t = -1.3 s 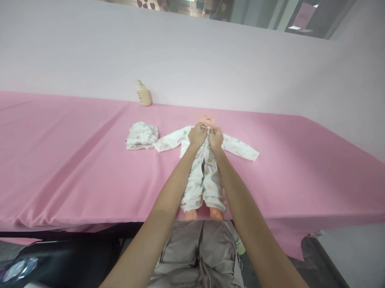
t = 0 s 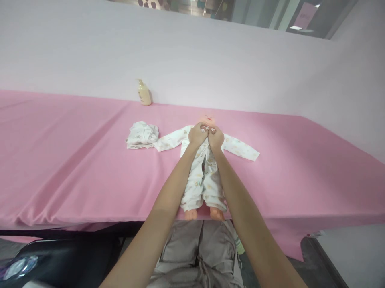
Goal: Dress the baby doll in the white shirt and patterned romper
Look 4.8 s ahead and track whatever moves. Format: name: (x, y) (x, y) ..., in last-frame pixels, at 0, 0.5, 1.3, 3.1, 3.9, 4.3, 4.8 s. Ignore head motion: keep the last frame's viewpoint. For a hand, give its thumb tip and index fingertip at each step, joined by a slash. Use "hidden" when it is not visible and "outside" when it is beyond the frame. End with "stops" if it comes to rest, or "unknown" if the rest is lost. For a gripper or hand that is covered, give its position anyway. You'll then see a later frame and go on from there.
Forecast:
left hand: (207, 130)/(207, 127) (208, 131)/(207, 127) (206, 131)/(206, 125) (200, 130)/(204, 127) (206, 134)/(207, 134) stops
right hand: (211, 130)/(208, 128) (210, 129)/(208, 129) (210, 129)/(208, 129) (209, 135)/(209, 131) (214, 135)/(212, 135) (214, 135)/(212, 133) (214, 134)/(209, 136)

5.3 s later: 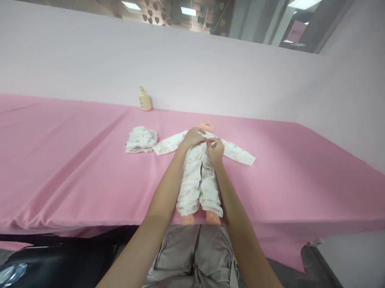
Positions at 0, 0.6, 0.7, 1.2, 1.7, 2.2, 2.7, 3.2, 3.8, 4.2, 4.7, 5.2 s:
left hand: (206, 140)/(206, 135) (207, 141)/(207, 135) (207, 141)/(207, 135) (207, 140)/(206, 134) (205, 140)/(204, 134) (206, 141)/(205, 136) (207, 142)/(208, 139) (205, 151)/(206, 146) (203, 148)/(204, 147) (201, 147)/(205, 142) (206, 147)/(206, 139) (202, 150)/(205, 137)
right hand: (209, 141)/(208, 141) (210, 141)/(209, 142) (210, 141)/(209, 142) (212, 139)/(211, 142) (209, 140)/(207, 140) (207, 142)/(207, 143) (209, 141)/(209, 142) (208, 142)/(205, 141) (209, 146)/(210, 136) (208, 144)/(207, 139) (202, 149)/(203, 140) (202, 150)/(200, 142)

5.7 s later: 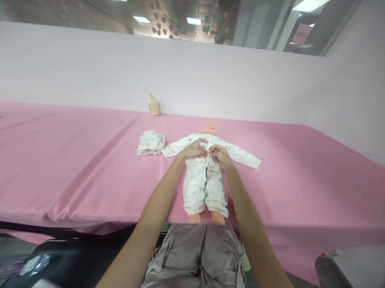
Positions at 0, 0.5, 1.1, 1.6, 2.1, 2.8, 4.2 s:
left hand: (208, 153)/(209, 143) (207, 153)/(205, 148) (207, 151)/(206, 147) (206, 150)/(208, 149) (212, 135)/(209, 136) (209, 136)/(209, 136) (206, 137)/(208, 136)
right hand: (210, 153)/(213, 151) (209, 151)/(209, 151) (210, 151)/(211, 152) (209, 150)/(209, 152) (207, 154)/(204, 157) (213, 136)/(210, 135) (211, 142)/(210, 135)

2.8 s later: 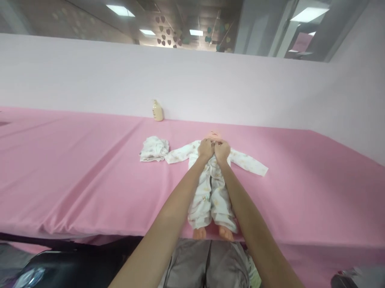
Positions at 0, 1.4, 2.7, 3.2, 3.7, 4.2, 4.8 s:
right hand: (218, 143)/(214, 141) (216, 149)/(215, 141) stops

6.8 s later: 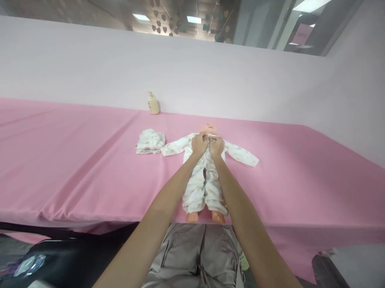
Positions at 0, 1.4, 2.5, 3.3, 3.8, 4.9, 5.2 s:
left hand: (206, 136)/(208, 136) (205, 143)/(206, 143) (203, 143)/(204, 144) (203, 143)/(205, 144) stops
right hand: (211, 137)/(210, 138) (210, 143)/(207, 144) stops

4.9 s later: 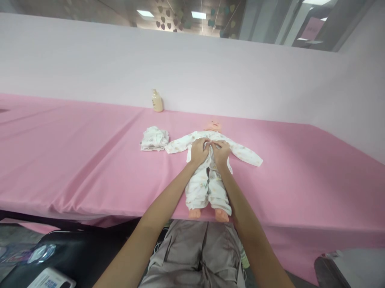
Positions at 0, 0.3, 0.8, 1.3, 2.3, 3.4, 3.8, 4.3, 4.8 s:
left hand: (209, 143)/(211, 142) (209, 143)/(211, 143) (209, 144)/(210, 139) (207, 143)/(210, 141) (207, 142)/(210, 141) (210, 149)/(210, 150) (210, 148)/(209, 149) (211, 149)/(212, 150) (203, 147)/(205, 143)
right hand: (213, 142)/(211, 142) (213, 143)/(211, 143) (212, 143)/(210, 142) (211, 144)/(208, 143) (213, 145)/(208, 144) (213, 149)/(213, 150) (214, 149)/(212, 149) (214, 149)/(211, 146) (223, 148)/(223, 146)

